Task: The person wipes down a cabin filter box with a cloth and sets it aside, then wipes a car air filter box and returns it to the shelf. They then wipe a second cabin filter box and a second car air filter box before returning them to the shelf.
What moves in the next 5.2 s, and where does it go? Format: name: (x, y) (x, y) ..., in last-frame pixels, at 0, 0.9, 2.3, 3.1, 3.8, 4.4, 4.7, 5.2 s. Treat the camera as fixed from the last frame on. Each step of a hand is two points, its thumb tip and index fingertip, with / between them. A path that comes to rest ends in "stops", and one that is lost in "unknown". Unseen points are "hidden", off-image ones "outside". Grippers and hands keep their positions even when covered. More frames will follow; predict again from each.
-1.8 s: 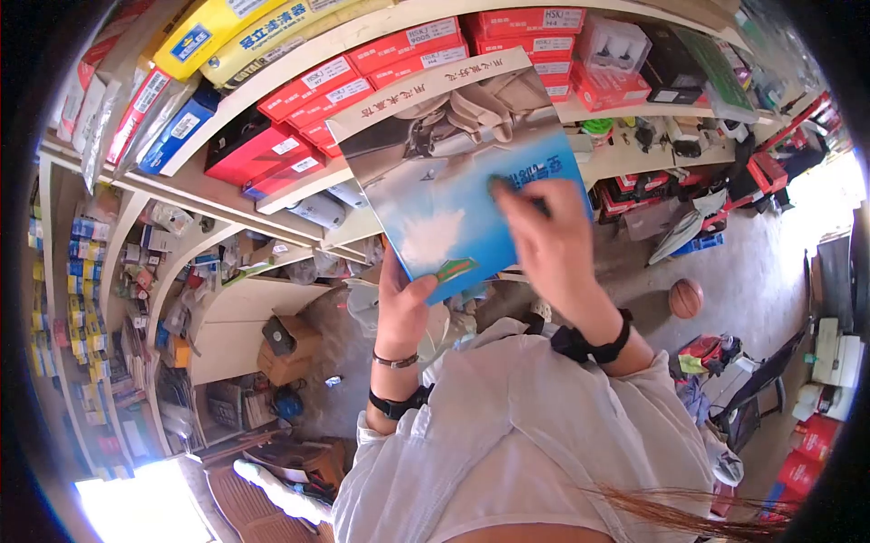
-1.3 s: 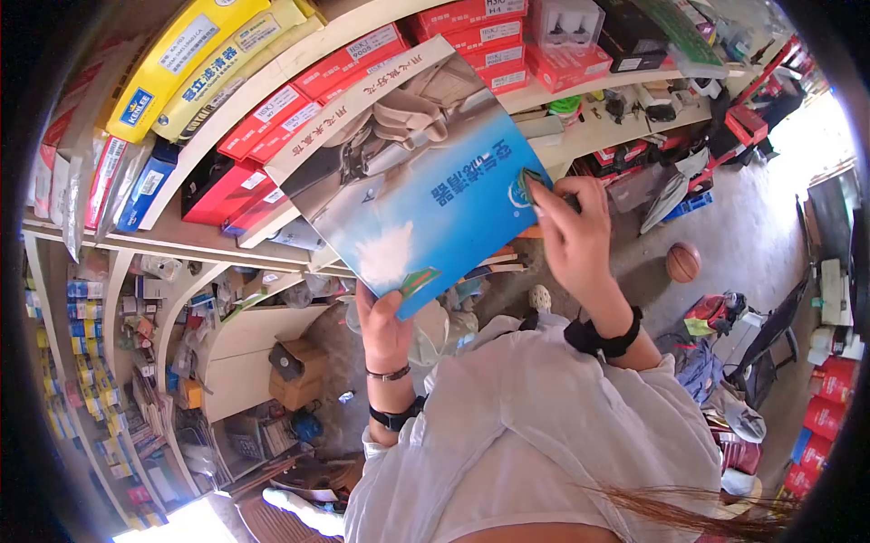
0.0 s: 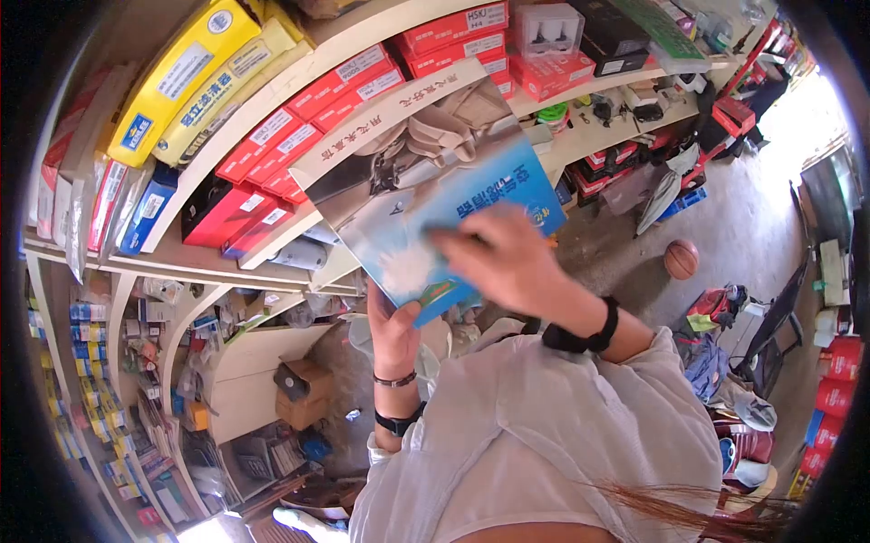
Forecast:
light blue cabin filter box: (428, 190) (448, 195) (449, 191) (455, 200) (445, 207) (402, 217) (385, 219) (391, 237)
green cloth: (446, 238) (524, 164) (529, 143) (523, 202) (511, 177) (442, 314) (476, 293) hidden
left hand: (410, 302)/(388, 257) (382, 273)/(407, 248) (393, 286)/(415, 246) (395, 279)/(429, 250) (388, 284)/(430, 251) (380, 295)/(423, 261) (419, 303)/(422, 271) (393, 357)/(368, 291)
right hand: (459, 265)/(440, 235) (519, 196)/(514, 170) (534, 170)/(533, 135) (519, 218)/(513, 196) (516, 201)/(510, 179) (449, 315)/(437, 302) (455, 296)/(461, 289) (522, 262)/(518, 223)

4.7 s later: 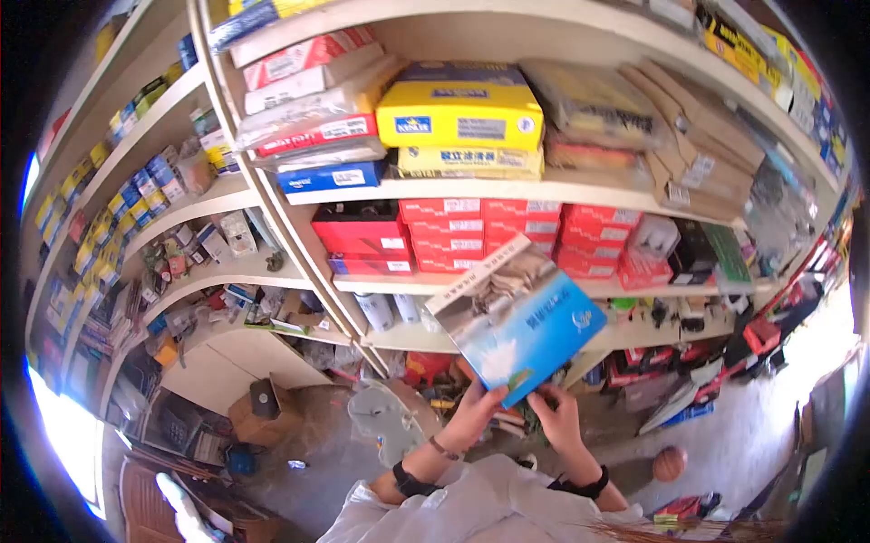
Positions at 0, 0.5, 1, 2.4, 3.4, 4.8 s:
light blue cabin filter box: (517, 318) (518, 331) (514, 247) (479, 70) (479, 70) (504, 72)
yellow and blue Kenlee air filter box: (459, 109) (459, 109) (459, 109) (459, 109) (481, 118) (500, 181)
left hand: (502, 389)/(505, 371) (474, 414)/(470, 362) (407, 346)/(423, 288) (398, 137)/(367, 105) (440, 143)/(434, 91) (456, 90)/(449, 81)
right hand: (530, 395)/(532, 393) (583, 390)/(585, 367) (578, 376)/(652, 282) (542, 140)/(565, 112) (540, 151)/(554, 96) (588, 240)/(604, 182)

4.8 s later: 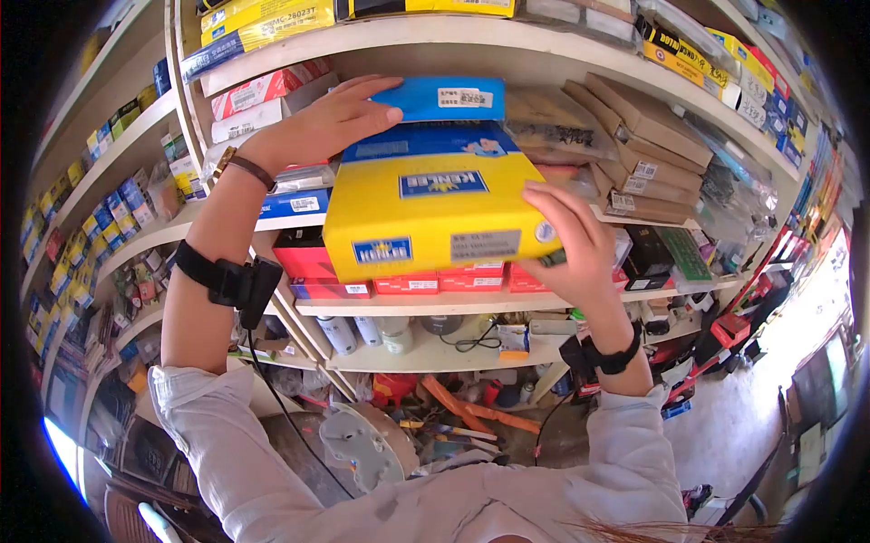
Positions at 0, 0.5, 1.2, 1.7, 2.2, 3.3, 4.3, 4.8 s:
light blue cabin filter box: (442, 99) (418, 130) (406, 135) stops
yellow and blue Kenlee air filter box: (438, 201) (498, 293) (474, 388) (475, 393) (479, 398) (486, 391) (481, 374) (484, 365)
green cloth: hidden hidden hidden (476, 387) (512, 380) (476, 405) (540, 350) (484, 399)
left hand: (393, 120)/(392, 111) (389, 146)/(392, 147) (421, 383)/(442, 385) (428, 398)/(448, 394) (437, 404)/(456, 398) (448, 402)/(466, 396) (445, 390)/(458, 384) (470, 394)/(444, 366)
right hand: (521, 250)/(528, 193) (597, 347)/(633, 301) (519, 423)/(526, 387) (465, 417)/(465, 401) (513, 402)/(510, 379) (495, 410)/(487, 395) (553, 360)/(548, 341) (489, 428)/(487, 390)

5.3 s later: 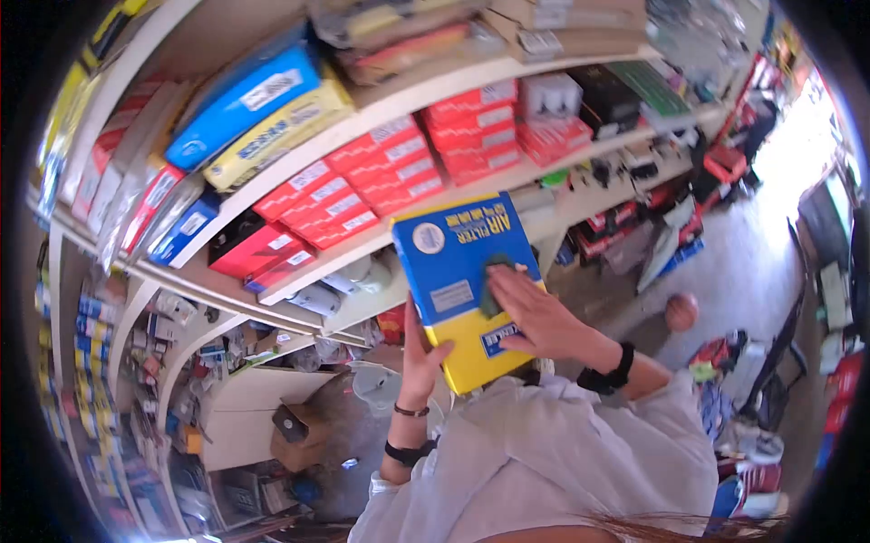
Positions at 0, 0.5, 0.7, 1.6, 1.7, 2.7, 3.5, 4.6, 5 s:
yellow and blue Kenlee air filter box: (469, 289) (494, 300) (501, 297) (459, 301) (459, 299) (411, 274) (431, 309) (408, 289) (426, 284)
green cloth: (495, 282) (501, 224) (454, 305) (504, 264) (541, 229) (532, 293) (503, 340) (485, 324) (455, 402)
left hand: (453, 344)/(414, 292) (463, 357)/(429, 297) (466, 358)/(432, 299) (451, 371)/(402, 329) (440, 373)/(392, 332) (364, 336)/(377, 306) (382, 340)/(397, 322) (358, 325)/(373, 301) (370, 319)/(388, 296)
right hand: (500, 335)/(498, 278) (506, 284)/(500, 219) (490, 366)/(449, 312) (527, 287)/(505, 245) (560, 244)/(546, 208) (533, 336)/(536, 284) (538, 399)/(510, 342) (483, 372)/(463, 347) (472, 432)/(457, 431)

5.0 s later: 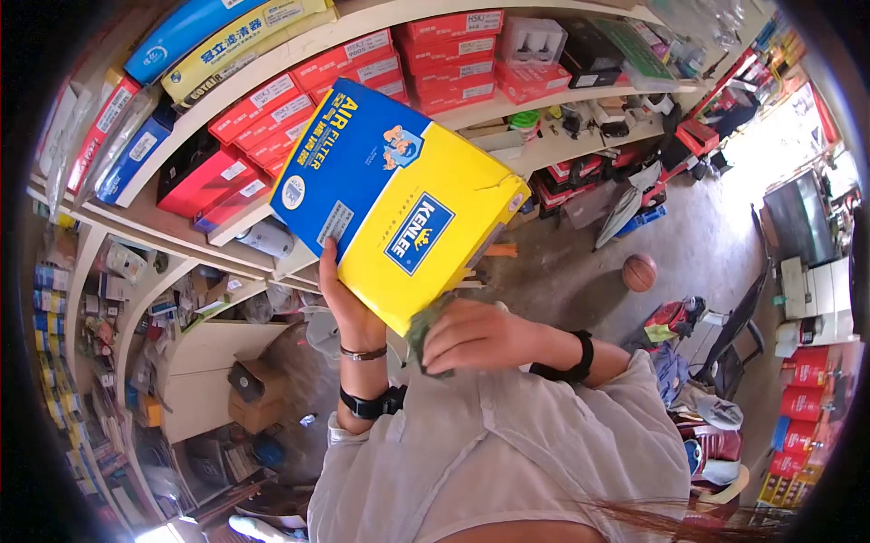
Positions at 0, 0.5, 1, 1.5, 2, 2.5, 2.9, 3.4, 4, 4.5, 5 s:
yellow and blue Kenlee air filter box: (394, 204) (392, 207) (386, 211) (386, 211) (385, 210) (390, 210) (397, 206) (409, 209) (465, 165) (435, 224) (409, 215)
green cloth: (430, 333) (510, 232) (522, 247) (514, 217) (464, 246) (440, 270) (473, 266) (514, 178) (519, 239) (450, 251) (474, 216)
left hand: (330, 242)/(350, 218) (339, 255)/(352, 228) (337, 260)/(347, 234) (341, 255)/(347, 232) (332, 248)/(344, 225) (335, 243)/(352, 222) (338, 241)/(355, 218) (356, 242)/(387, 218) (366, 237)/(397, 224) (367, 248)/(402, 235) (370, 268)/(373, 237)
right hand: (450, 368)/(434, 367) (490, 274)/(476, 262) (523, 238)/(515, 230) (501, 249)/(496, 243) (447, 286)/(433, 278) (443, 310)/(427, 300) (468, 295)/(456, 287) (485, 228)/(514, 161) (484, 240)/(521, 175) (447, 319)/(420, 293) (493, 311)/(463, 242)

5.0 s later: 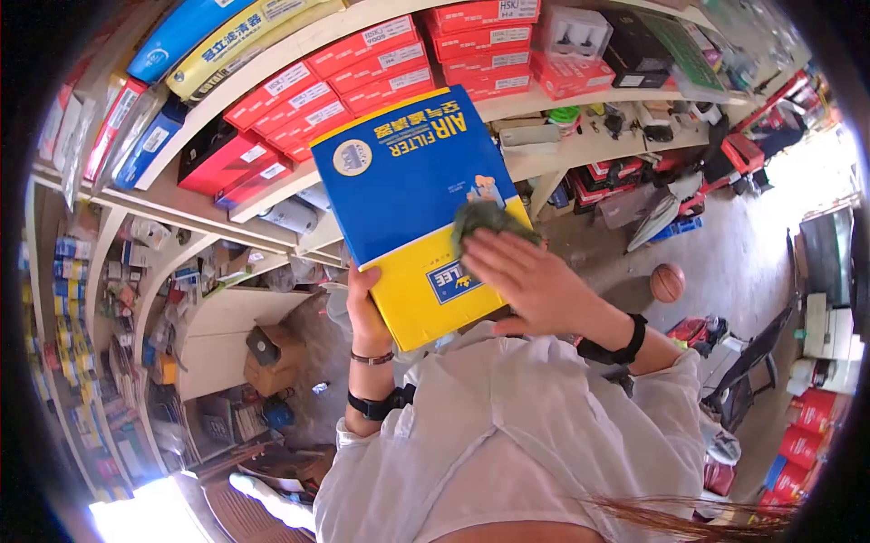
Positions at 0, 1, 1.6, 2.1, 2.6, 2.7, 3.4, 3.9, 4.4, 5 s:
yellow and blue Kenlee air filter box: (421, 217) (532, 223) (529, 201) (527, 197) (538, 203) (537, 205) (493, 207) (514, 211) (495, 184) (513, 200)
green cloth: (487, 228) (524, 236) (548, 244) (534, 205) (542, 228) (543, 255) (559, 237) (594, 195) (628, 151) (603, 91)
left hand: (375, 271)/(384, 236) (491, 294)/(471, 243) (484, 266)/(467, 224) (483, 255)/(467, 217) (478, 261)/(474, 225) (473, 255)/(473, 221) (460, 277)/(447, 242) (482, 285)/(457, 244) (510, 289)/(449, 280) (503, 292)/(453, 267)
right hand: (495, 329)/(471, 257) (576, 324)/(506, 288) (590, 336)/(535, 293) (567, 297)/(521, 241) (575, 316)/(525, 262) (576, 336)/(523, 289) (585, 320)/(547, 265) (616, 162)/(584, 127) (657, 162)/(643, 138) (623, 116)/(598, 102)

